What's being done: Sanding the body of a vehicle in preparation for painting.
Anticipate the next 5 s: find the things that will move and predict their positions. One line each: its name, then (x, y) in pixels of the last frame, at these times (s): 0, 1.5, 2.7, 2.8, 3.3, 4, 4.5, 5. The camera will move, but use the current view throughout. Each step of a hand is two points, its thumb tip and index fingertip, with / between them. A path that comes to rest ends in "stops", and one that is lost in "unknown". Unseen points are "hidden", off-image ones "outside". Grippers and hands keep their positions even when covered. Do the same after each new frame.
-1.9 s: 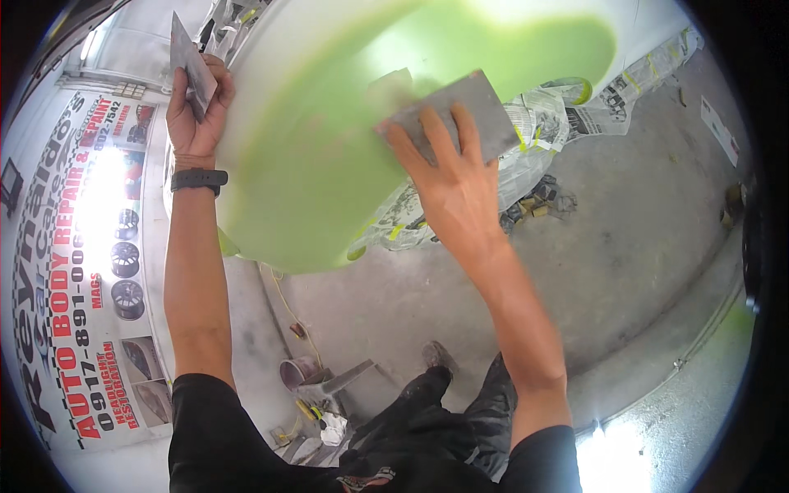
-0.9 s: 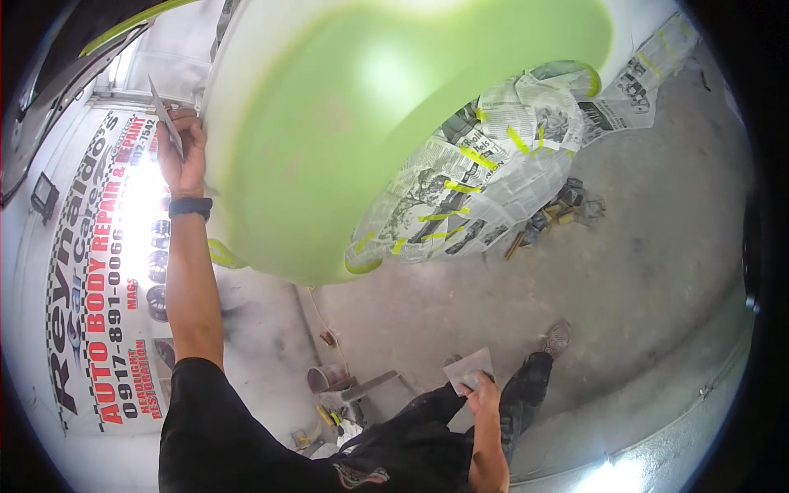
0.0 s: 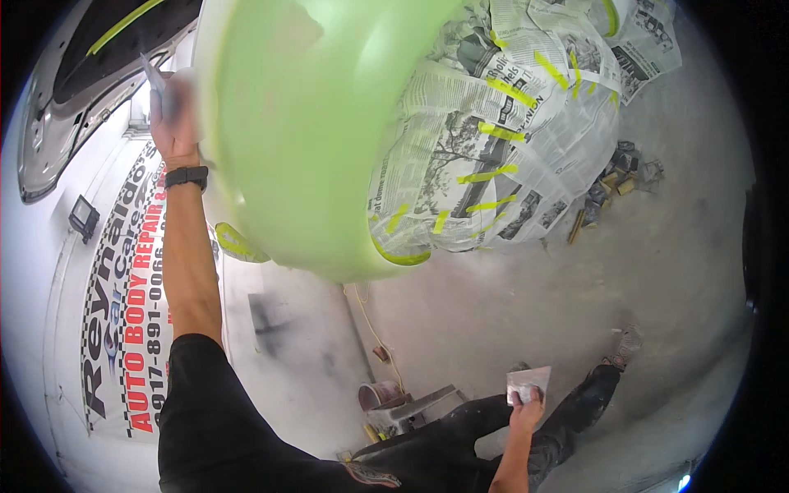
gray metal putty spreader: (528, 385) (533, 199) (420, 169) (420, 168) (424, 164) (429, 136) (420, 93) (423, 84)
left hand: (150, 94)/(155, 72) (163, 117)/(156, 115) (148, 131)/(151, 113) stops
right hand: (533, 388)/(537, 383) (536, 196)/(510, 114) (435, 163)/(365, 104) (438, 161)/(369, 102) (441, 157)/(370, 98) (460, 153)/(411, 120) (435, 111)/(381, 104) (433, 106)/(386, 98)

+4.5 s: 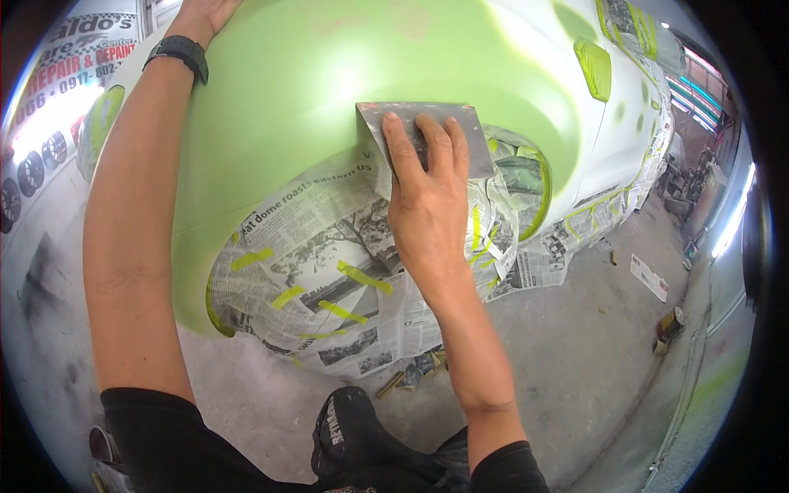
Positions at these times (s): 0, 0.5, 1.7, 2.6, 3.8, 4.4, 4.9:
gray metal putty spreader: (425, 142) (432, 139) (440, 249) (448, 388) (466, 378) (489, 367) (496, 366)
right hand: (413, 168)/(394, 120) (413, 164)/(399, 121) (438, 266)/(434, 241) (451, 391)/(452, 383) (464, 377)/(460, 373) (491, 362)/(484, 364) (500, 362)/(494, 359)

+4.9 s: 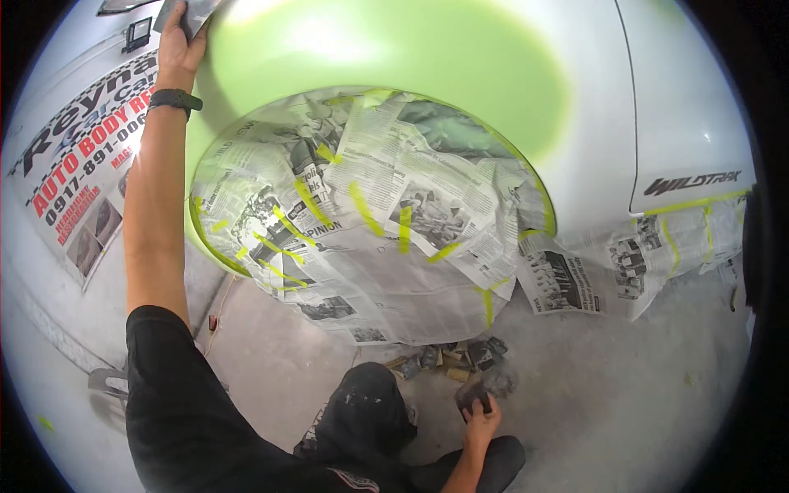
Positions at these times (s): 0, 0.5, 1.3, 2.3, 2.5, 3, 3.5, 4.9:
gray metal putty spreader: (473, 398) (518, 368) (561, 255) (556, 311) (563, 306) (482, 205) hidden (400, 120)
metal plate with red putty: (187, 12) (194, 25) (442, 200) (494, 391) (497, 400) (502, 400) (489, 394) hidden
left hand: (176, 6)/outside outside (436, 210)/(445, 199) (484, 401)/(476, 395) (489, 410)/(479, 403) (496, 406)/(489, 403) (484, 399)/(476, 396) (473, 399)/(482, 384)
right hand: (477, 396)/(481, 389) (525, 367)/(533, 358) (553, 297)/(543, 246) (557, 322)/(551, 302) (562, 312)/(561, 289) (481, 239)/(478, 192) (355, 153)/(358, 83) (357, 151)/(357, 101)

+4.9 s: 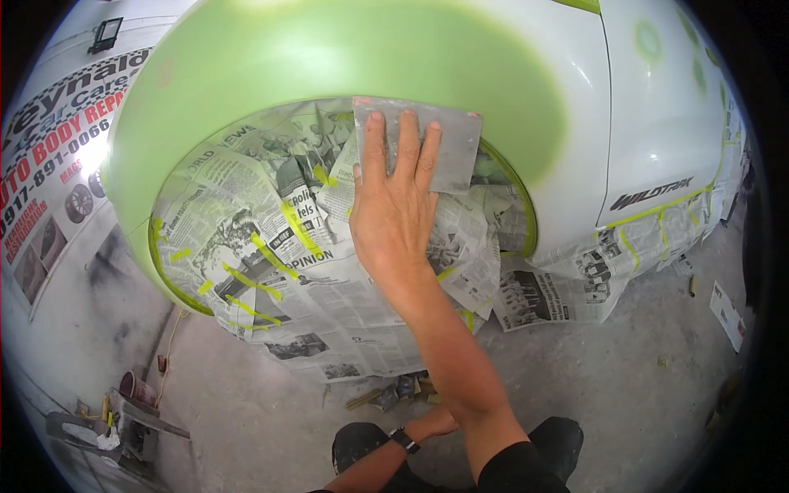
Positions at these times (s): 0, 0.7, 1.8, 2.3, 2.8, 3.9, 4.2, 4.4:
gray metal putty spreader: (417, 143) (419, 148) (523, 206) (590, 196) (584, 214) (452, 84) (420, 51) (410, 38)
left hand: (477, 416)/(479, 401) (473, 418)/(478, 404) (478, 415)/(467, 412) (479, 418)/(473, 413) (465, 422)/(454, 420) (463, 423)/(454, 421) (474, 418)/(463, 418) (476, 417)/(466, 417)
right hand: (365, 173)/(376, 119) (366, 171)/(378, 122) (502, 232)/(501, 181) (597, 227)/(596, 189) (581, 236)/(581, 200) (452, 130)/(409, 99) (444, 96)/(377, 80) (431, 83)/(382, 75)

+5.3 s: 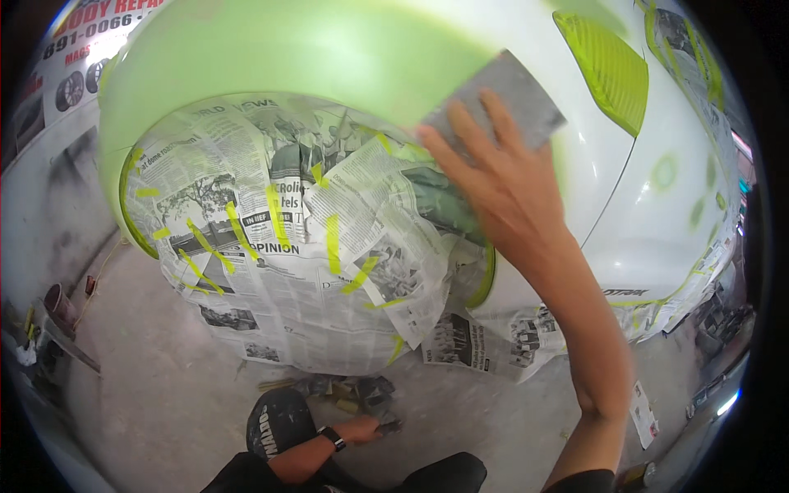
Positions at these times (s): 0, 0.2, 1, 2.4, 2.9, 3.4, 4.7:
gray metal putty spreader: (491, 113) (462, 86) (472, 87) (463, 81) (563, 193) (569, 308) (496, 215)
metal plate with red putty: (388, 428) (390, 427) (386, 428) (388, 430) (382, 427) (368, 444) (357, 436)
left hand: (381, 435)/(372, 430) (382, 435)/(373, 431) (381, 434)/(367, 430) (382, 437)/(371, 432) (378, 437)/(364, 433) (366, 450)/(350, 448) (357, 442)/(334, 449)
right hand: (468, 164)/(445, 132) (444, 145)/(419, 115) (455, 142)/(428, 116) (444, 137)/(424, 113) (531, 231)/(520, 202) (569, 322)/(576, 298) (456, 217)/(479, 173)

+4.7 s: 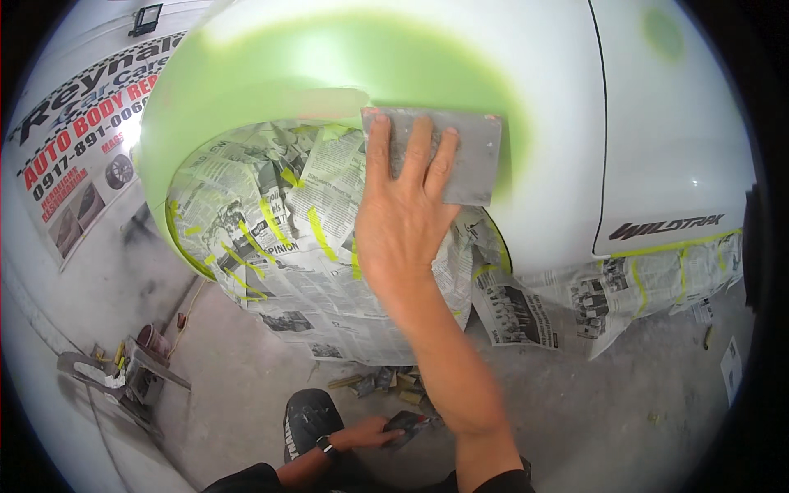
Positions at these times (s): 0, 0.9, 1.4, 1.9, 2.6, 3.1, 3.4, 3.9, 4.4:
gray metal putty spreader: (433, 155) (428, 133) (433, 130) (451, 169) (503, 252) (507, 255) (489, 226) (448, 127) (458, 138)
metal plate with red putty: (406, 426) (408, 423) (407, 422) (412, 426) (400, 444) (401, 447) (407, 440) (404, 408) (410, 411)
left hand: (403, 432)/(383, 440) (405, 427)/(384, 434) (404, 426)/(389, 432) (408, 430)/(396, 434) (397, 448)/(385, 453) (399, 452)/(387, 453) (403, 446)/(391, 452) (401, 415)/(387, 413) (407, 416)/(393, 415)
right hand: (387, 173)/(384, 121) (391, 156)/(385, 108) (396, 152)/(388, 106) (413, 193)/(413, 151) (471, 271)/(473, 232) (476, 274)/(477, 232) (455, 249)/(450, 209) (422, 160)/(404, 123) (436, 167)/(413, 130)

